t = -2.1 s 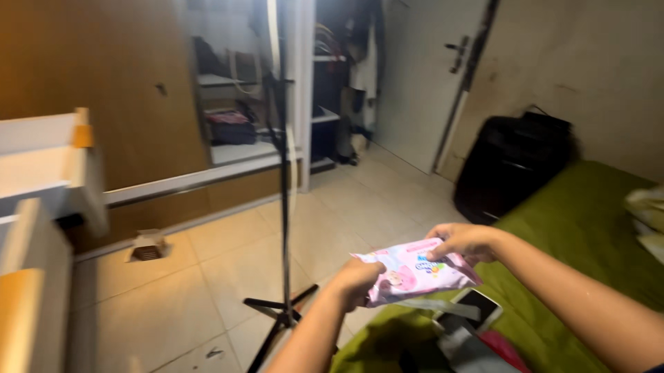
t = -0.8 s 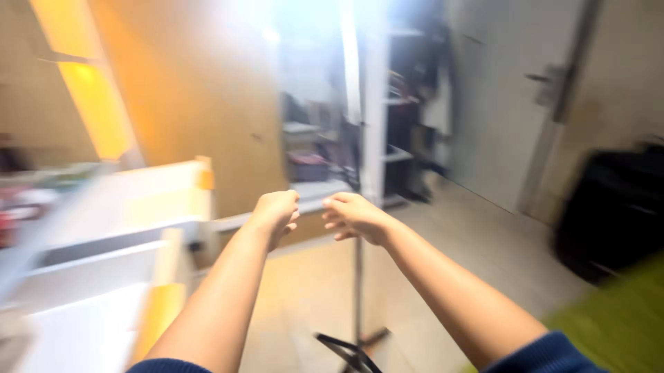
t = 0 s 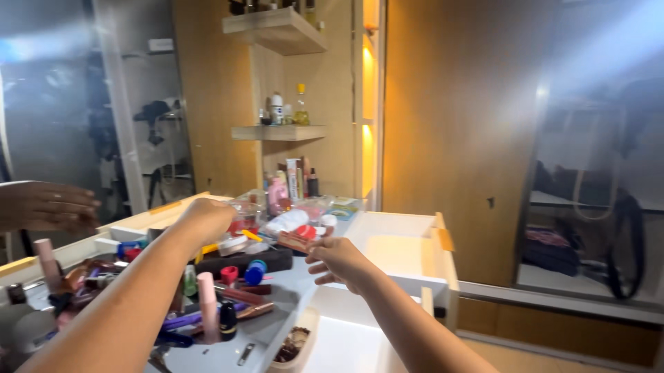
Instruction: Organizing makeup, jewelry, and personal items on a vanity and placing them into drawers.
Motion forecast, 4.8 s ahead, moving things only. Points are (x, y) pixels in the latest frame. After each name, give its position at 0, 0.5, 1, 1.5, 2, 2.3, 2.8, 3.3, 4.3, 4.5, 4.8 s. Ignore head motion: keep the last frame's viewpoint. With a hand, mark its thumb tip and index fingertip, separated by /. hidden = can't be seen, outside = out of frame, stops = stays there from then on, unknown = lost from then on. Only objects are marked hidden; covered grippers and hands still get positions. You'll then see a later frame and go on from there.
dark brown zip pouch with red patch: (247, 262) (247, 255) (243, 255) (236, 239) (221, 221) (230, 189) (323, 224) (356, 320) (342, 306) (348, 313) (353, 315)
left hand: (228, 216)/(230, 224) (215, 246)/(219, 243) (228, 246)/(231, 240) (219, 251)/(223, 224) (212, 230)/(206, 213) (223, 198)/(211, 184) (308, 222)/(299, 214) (345, 275)/(362, 297) (330, 310)/(333, 294) (332, 320)/(337, 293) (325, 325)/(327, 288)
right hand: (312, 249)/(308, 253) (284, 262)/(283, 243) (272, 257)/(279, 244) (251, 231)/(257, 226) (262, 204)/(261, 197) (291, 206)/(288, 200) (360, 230)/(365, 226) (350, 284)/(358, 295) (366, 305)/(357, 289) (379, 304)/(371, 288) (392, 306)/(387, 285)

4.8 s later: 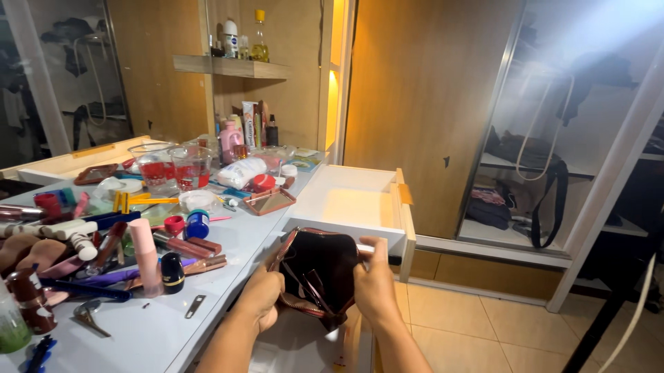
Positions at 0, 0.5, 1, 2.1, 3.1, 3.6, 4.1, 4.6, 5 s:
dark brown zip pouch with red patch: (316, 275) (312, 278) (311, 279) (300, 257) (308, 246) (313, 245) (289, 253) (280, 225) (295, 218)
left hand: (284, 285)/(289, 244) (290, 295)/(285, 249) (278, 291)/(284, 254) (277, 285)/(279, 246) (282, 250)/(266, 235) (288, 259)/(292, 241) (260, 253)/(269, 241) (268, 254)/(269, 246) (281, 251)/(282, 237)
right hand: (361, 265)/(357, 242) (348, 288)/(334, 258) (347, 267)/(336, 244) (328, 269)/(325, 259) (314, 256)/(314, 264) (316, 240)/(310, 237) (286, 221)/(286, 217) (218, 227)/(204, 216) (245, 220)/(246, 212)

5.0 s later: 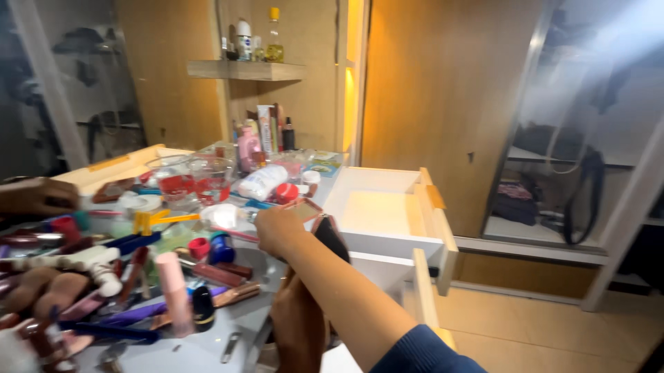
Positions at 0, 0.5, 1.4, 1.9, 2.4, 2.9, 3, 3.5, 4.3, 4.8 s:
dark brown zip pouch with red patch: (331, 243) (315, 301) (342, 294) (322, 307) (313, 270) (304, 308) (310, 296) (318, 310) (311, 308) (345, 325)
thin pink stick tool: (243, 236) (284, 197) (336, 283) hidden hidden hidden hidden hidden hidden hidden
small yellow-handled screwdriver: hidden hidden hidden (258, 222) (247, 234) (237, 244) (237, 231) (240, 264) (234, 264) (234, 264)
left hand: (318, 284)/(317, 267) (294, 287)/(293, 258) (311, 296)/(308, 259) (298, 300)/(291, 262) (291, 299)/(287, 262) (292, 297)/(290, 261) (291, 298)/(288, 261) (300, 305)/(296, 276) (291, 311)/(278, 267) (313, 286)/(306, 282)
right hand: (265, 242)/(265, 232) (288, 232)/(292, 231) (345, 310)/(346, 299) (277, 229)/(277, 223) (225, 226)/(235, 224) (251, 253)/(261, 250) (253, 244)/(264, 241) (259, 276)/(267, 260) (325, 282)/(329, 272) (365, 273)/(356, 262)

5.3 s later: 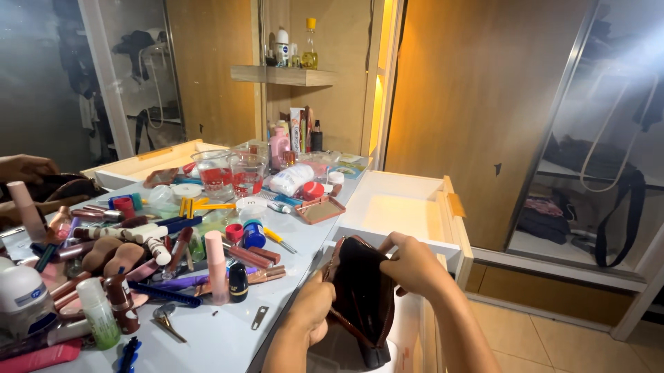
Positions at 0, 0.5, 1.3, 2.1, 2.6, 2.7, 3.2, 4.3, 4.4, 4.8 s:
dark brown zip pouch with red patch: (360, 297) (365, 299) (377, 312) (402, 327) (407, 324) (404, 322) (403, 323) (393, 353) (391, 351) (375, 333)
left hand: (336, 296)/(340, 262) (334, 287)/(340, 255) (346, 278)/(340, 270) (360, 278)/(367, 274) (369, 278)/(377, 278) (370, 279)/(377, 276) (372, 278)/(388, 276) (368, 284)/(382, 293) (364, 282)/(379, 293) (339, 273)/(363, 267)
right hand: (383, 264)/(381, 256) (387, 262)/(382, 263) (381, 267)/(374, 254) (378, 259)/(374, 275) (383, 265)/(376, 269) (381, 268)/(377, 272) (390, 258)/(395, 265) unknown

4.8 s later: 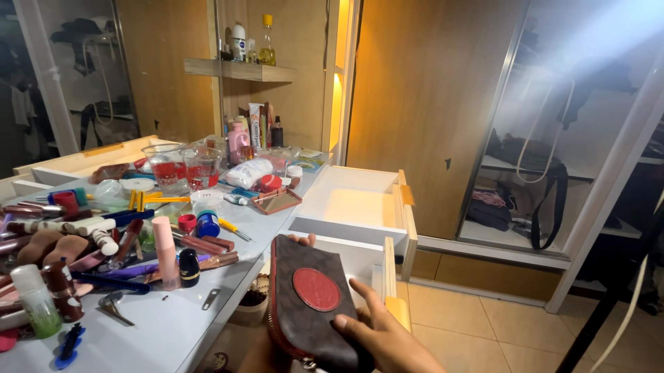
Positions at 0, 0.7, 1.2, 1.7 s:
dark brown zip pouch with red patch: (314, 303) outside outside outside
left hand: (284, 255)/(306, 248) (285, 269)/(284, 254) (265, 300)/(280, 284) outside/(285, 324)
right hand: (348, 313)/(350, 288) (322, 359)/(305, 329) (267, 360)/(267, 333) (317, 344)/(305, 335)

